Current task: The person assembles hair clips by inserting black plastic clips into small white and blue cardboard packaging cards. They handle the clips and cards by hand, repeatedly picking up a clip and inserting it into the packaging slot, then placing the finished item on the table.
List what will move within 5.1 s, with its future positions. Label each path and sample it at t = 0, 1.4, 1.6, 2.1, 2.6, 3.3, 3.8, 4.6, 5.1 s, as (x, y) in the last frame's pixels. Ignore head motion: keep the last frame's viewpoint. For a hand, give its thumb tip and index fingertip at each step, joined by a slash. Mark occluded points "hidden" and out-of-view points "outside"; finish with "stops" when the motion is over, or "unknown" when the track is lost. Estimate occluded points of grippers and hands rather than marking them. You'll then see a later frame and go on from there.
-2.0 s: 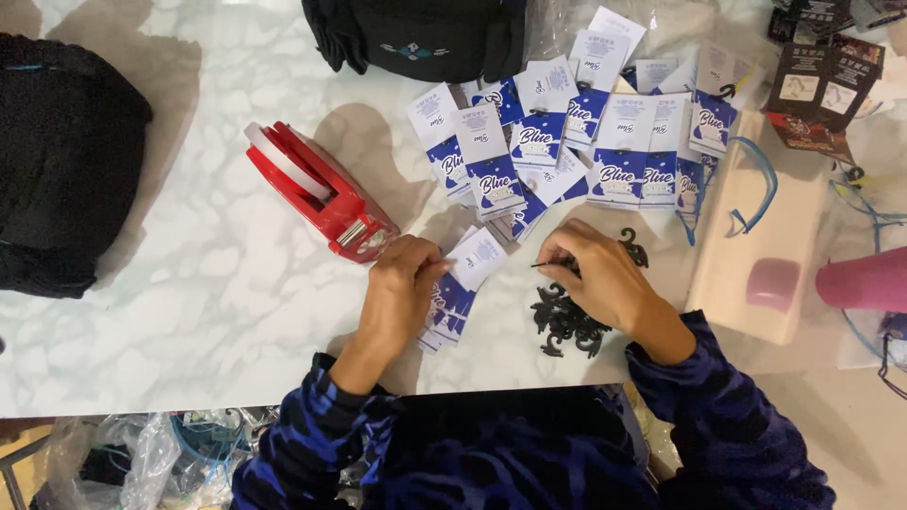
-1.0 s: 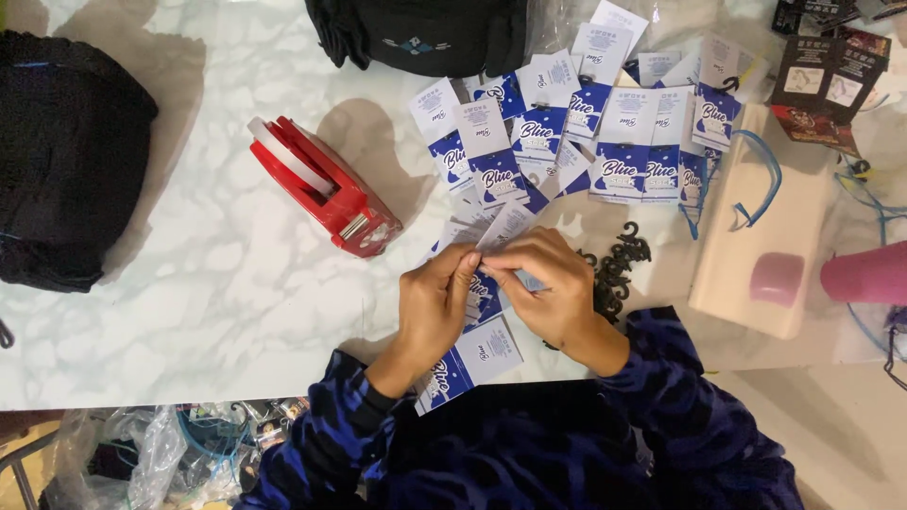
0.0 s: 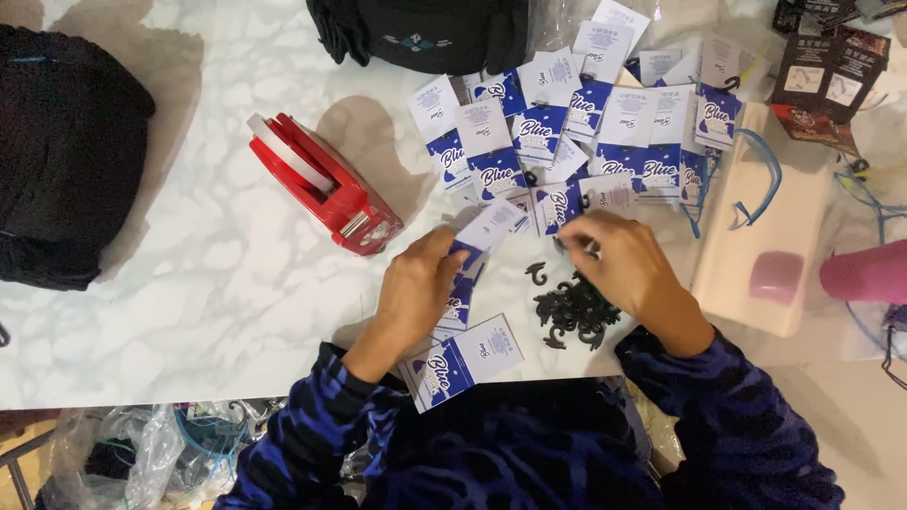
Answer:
blue and white card: (475, 248) (526, 230) (636, 116) (667, 80) stops
blue and white card: (463, 363) (463, 363) (471, 356) (464, 302) (465, 251) (494, 257) (609, 155) (620, 143) (620, 143)
blue and white card: hidden hidden hidden hidden hidden hidden (469, 274) (478, 249) (498, 269)
black plastic hook clip: (565, 244) (518, 246) (560, 203) (675, 86) stops
black plastic hook clip: hidden hidden hidden (535, 268) (530, 241) (490, 272) (611, 155) hidden hidden
black plastic hook clip: hidden hidden hidden hidden hidden hidden hidden (529, 243) (488, 270)
left hand: (467, 257)/(456, 249) (501, 284)/(506, 253) (472, 383)/(471, 318) (468, 301)/(453, 300) (459, 248)/(450, 270) (483, 280)/(481, 289) (474, 302)/(438, 251) (467, 249)/(463, 242) (484, 269)/(498, 264)
right hand: (567, 245)/(563, 236) (541, 234)/(540, 229) (589, 190)/(604, 176) (535, 267)/(531, 250) (533, 250)/(531, 239) (500, 267)/(491, 272) (611, 198)/(606, 191) (519, 248)/(517, 230) (490, 264)/(488, 262)

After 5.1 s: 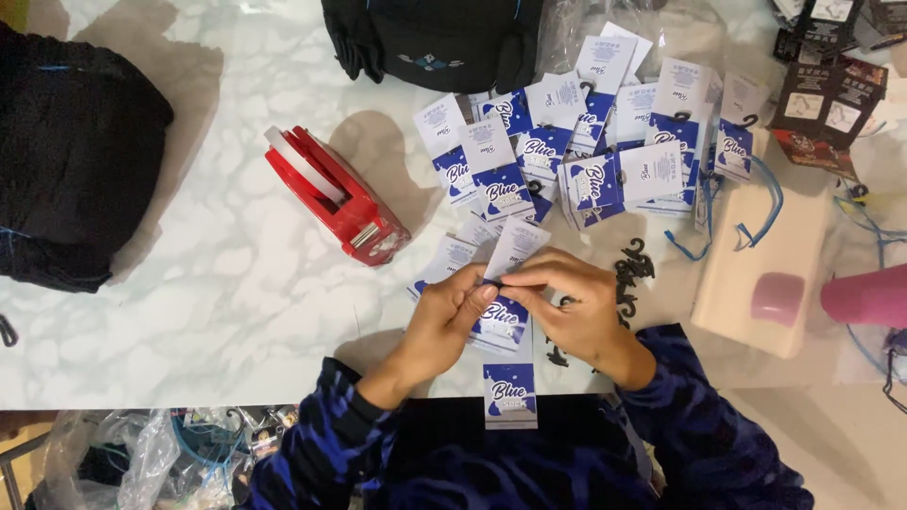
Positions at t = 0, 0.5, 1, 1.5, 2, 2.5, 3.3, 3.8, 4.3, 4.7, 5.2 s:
blue and white card: (506, 283) (603, 229) (566, 233) (561, 153) (577, 165) (577, 165) hidden hidden hidden hidden hidden
blue and white card: (509, 371) (516, 364) (508, 323) (487, 305) (503, 269) (503, 275) (586, 154) (586, 154) (586, 154) hidden hidden
blue and white card: hidden (452, 266) (452, 266) (452, 266) (452, 266) (452, 266) (467, 276) (494, 271) (555, 224) (601, 158) (601, 158)
blue and white card: hidden hidden hidden hidden hidden hidden hidden hidden hidden (466, 281) (477, 263)
black plastic hook clip: (496, 285) (608, 230) (568, 233) (562, 155) hidden hidden hidden hidden hidden hidden hidden
black plastic hook clip: hidden (641, 252) (599, 251) (554, 263) (500, 278) (499, 292) hidden hidden hidden hidden hidden
black plastic hook clip: hidden hidden hidden hidden hidden hidden (562, 302) (496, 279) (553, 211) (605, 151) (605, 151)
black plastic hook clip: hidden hidden hidden hidden hidden hidden hidden hidden hidden (599, 284) (539, 274)
left hand: (492, 284)/(506, 278) (529, 389)/(489, 328) (506, 356)/(479, 300) (476, 312)/(473, 313) (484, 282)/(496, 294) (497, 299)/(505, 279) (451, 277)/(443, 272) (479, 282)/(482, 292) (490, 280)/(493, 253) (461, 288)/(446, 262) (467, 262)/(460, 255)
right hand: (499, 279)/(497, 276) (631, 253)/(641, 247) (591, 264)/(586, 246) (581, 209)/(548, 174) (506, 283)/(502, 273) (512, 279)/(501, 285) (561, 311)/(561, 301) (507, 287)/(502, 276) (567, 243)/(566, 225) (598, 296)/(603, 272) (539, 277)/(532, 258)

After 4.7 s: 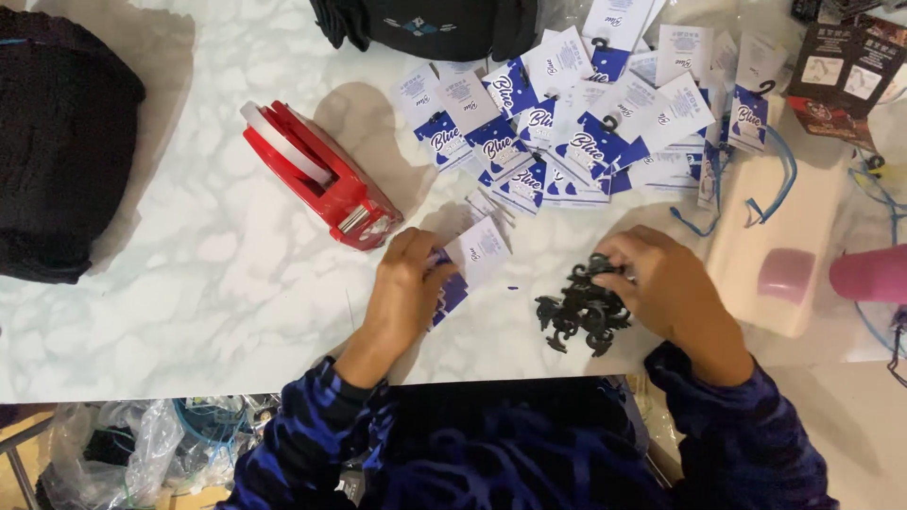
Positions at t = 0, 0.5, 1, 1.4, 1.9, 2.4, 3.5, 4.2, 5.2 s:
blue and white card: (462, 265) (472, 248) (498, 278) (661, 183) stops
blue and white card: hidden hidden hidden (488, 266) (501, 254) (497, 254) (530, 246) (541, 189) (541, 189)
blue and white card: hidden hidden hidden hidden hidden (443, 239) (443, 239) (471, 257) (519, 266)
black plastic hook clip: (601, 265) (538, 258) (496, 281) hidden hidden hidden hidden hidden hidden
black plastic hook clip: hidden hidden hidden hidden (569, 264) (533, 258) (523, 260) hidden hidden
black plastic hook clip: hidden hidden hidden hidden hidden hidden hidden (568, 271) (516, 272)
left hand: (457, 272)/(441, 246) (463, 246)/(455, 239) (488, 274)/(502, 259) (474, 290)/(463, 233) (487, 263)/(472, 268) (481, 253)/(478, 278) (505, 269)/(509, 240) (471, 246)/(465, 248) (500, 266)/(503, 274)
right hand: (599, 278)/(605, 252) (538, 261)/(530, 241) (498, 276)/(496, 274) (602, 246)/(599, 239) (561, 270)/(558, 257) (527, 253)/(520, 245) (538, 252)/(542, 239) (577, 278)/(571, 266) (526, 273)/(529, 259)

